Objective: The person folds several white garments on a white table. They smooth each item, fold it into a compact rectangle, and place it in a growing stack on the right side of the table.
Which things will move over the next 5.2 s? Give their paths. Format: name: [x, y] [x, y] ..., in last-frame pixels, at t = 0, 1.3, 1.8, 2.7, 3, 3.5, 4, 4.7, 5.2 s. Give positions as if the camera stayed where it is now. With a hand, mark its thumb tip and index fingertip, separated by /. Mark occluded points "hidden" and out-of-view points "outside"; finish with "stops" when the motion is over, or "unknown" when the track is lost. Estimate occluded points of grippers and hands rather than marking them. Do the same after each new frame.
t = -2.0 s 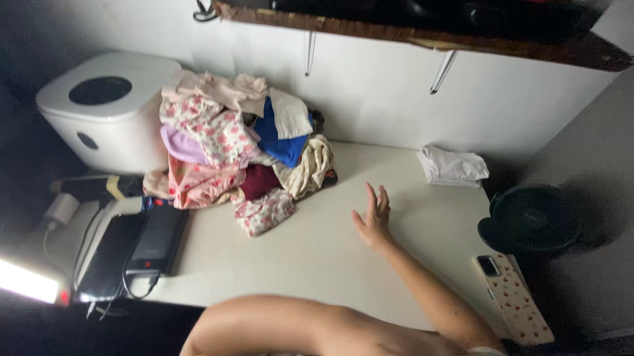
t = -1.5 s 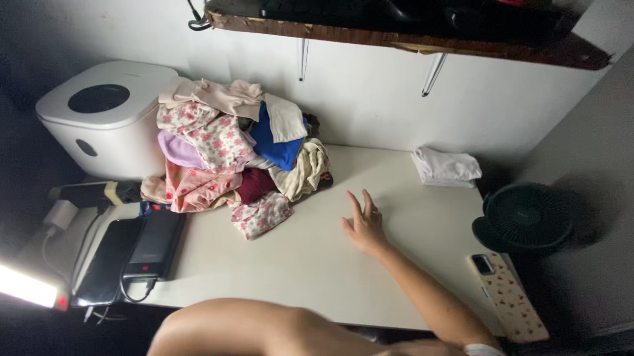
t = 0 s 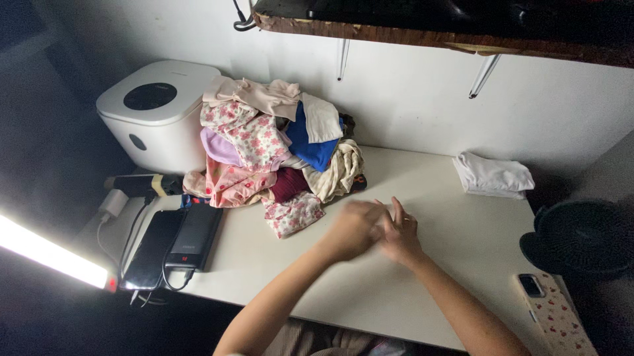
blue garment: [310, 145] [310, 145] [302, 137] [329, 120] [306, 129] [317, 144] stops
bunch of pale pink and floral garments: [250, 117] [250, 117] [250, 117] [250, 117] [250, 117] [248, 112] [220, 100] [280, 95] [286, 100]
left hand: [378, 234]/[381, 220] [322, 214]/[325, 205] [323, 216]/[324, 205] [324, 216]/[325, 205] [327, 212]/[327, 207] [329, 210]/[327, 208] [335, 212]/[325, 196] [329, 213]/[326, 204] [327, 215]/[326, 205]
right hand: [372, 229]/[378, 201] [327, 174]/[324, 150] [323, 148]/[316, 139] [355, 121]/[356, 117] [329, 139]/[327, 135] [274, 104]/[290, 79] [224, 137]/[216, 130] [305, 101]/[306, 80] [252, 104]/[237, 101]

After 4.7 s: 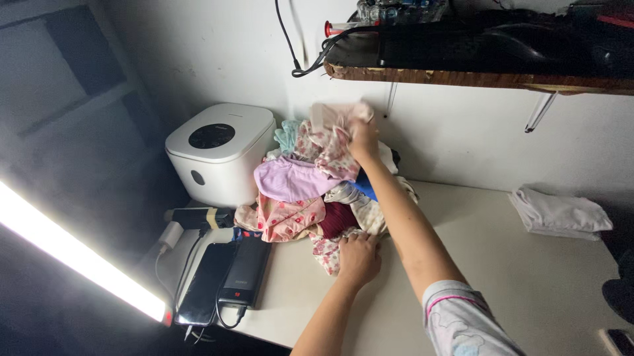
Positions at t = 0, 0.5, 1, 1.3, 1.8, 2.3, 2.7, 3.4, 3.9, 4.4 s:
white baby pants: [274, 154] [274, 154] [275, 154] [278, 147] [307, 144] [397, 187] [455, 195] [420, 263] [427, 268] [414, 275]
bunch of pale pink and floral garments: [330, 136] [344, 142] stops
left hand: [376, 253]/[373, 243] [374, 255]/[373, 244] [375, 253]/[372, 241] [373, 255]/[370, 244] [373, 254]/[371, 244] [375, 245]/[374, 232] [379, 249]/[378, 243] [394, 248]/[389, 230] [387, 239]/[385, 222] [379, 219]/[387, 219]
right hand: [349, 139]/[350, 120] [301, 144]/[288, 142] [302, 152]/[296, 154] [299, 136]/[298, 137] [334, 98]/[335, 93] [442, 131]/[436, 127] [490, 153]/[485, 153] [403, 230]/[408, 226] [414, 245]/[421, 234] [430, 265]/[435, 254]

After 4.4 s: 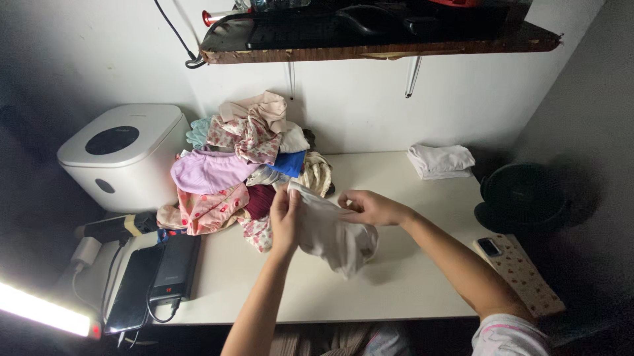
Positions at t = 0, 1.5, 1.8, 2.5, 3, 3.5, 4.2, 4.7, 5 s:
white baby pants: [332, 233] [327, 261] [327, 251] [323, 249] [317, 247] [316, 245] [309, 258] [303, 252] [314, 253]
left hand: [295, 191]/[302, 191] [310, 273]/[304, 257] [328, 274]/[304, 248] [336, 278]/[290, 245] [337, 284]/[296, 246] [336, 279]/[302, 244] [305, 276]/[273, 252] [347, 261]/[328, 235] [318, 280]/[299, 254]
right hand: [342, 221]/[346, 212] [403, 246]/[402, 230] [393, 216]/[392, 217] [387, 220]/[390, 204] [330, 270]/[321, 248] [348, 242]/[340, 222] [330, 255]/[319, 233] stops

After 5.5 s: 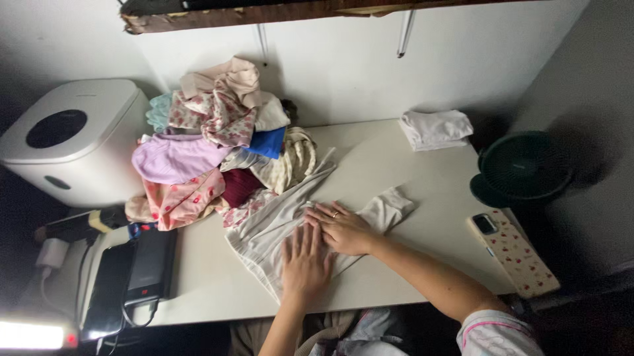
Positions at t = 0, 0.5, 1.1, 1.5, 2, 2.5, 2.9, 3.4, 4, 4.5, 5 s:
white baby pants: [292, 225] [305, 236] [305, 237] [308, 236] [308, 238] [307, 233] [304, 224] [304, 217] [305, 213] [309, 208] [310, 239]
left hand: [331, 253]/[313, 223] [272, 273]/[252, 265] [268, 282]/[257, 289] [272, 287]/[256, 283] [256, 284]/[256, 282] [279, 282]/[266, 253] [258, 268]/[247, 246] [237, 256]/[236, 246] [239, 251]/[237, 242] [244, 250]/[242, 244] [272, 275]/[239, 258]
right hand: [320, 236]/[307, 214] [384, 188]/[388, 180] [396, 211]/[405, 204] [383, 192]/[392, 192] [388, 177]/[388, 174] [389, 176]/[381, 170] [395, 173]/[391, 169] [395, 182]/[392, 174] [402, 169]/[401, 169] [408, 165]/[402, 169] [392, 195]/[404, 192]

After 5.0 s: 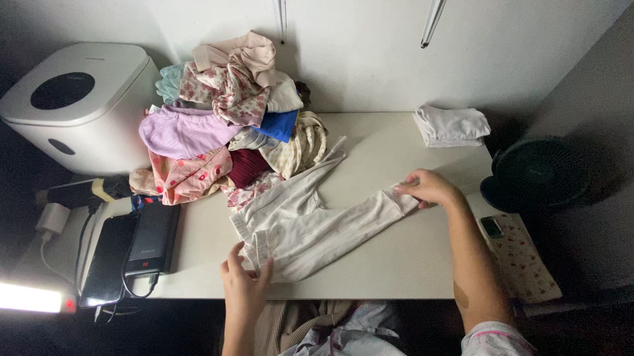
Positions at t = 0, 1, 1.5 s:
left hand: [273, 260]/[240, 240] [279, 276]/[258, 237] [312, 246]/[295, 217]
right hand: [399, 189]/[410, 187] [406, 214]/[390, 200] [335, 214]/[321, 196]

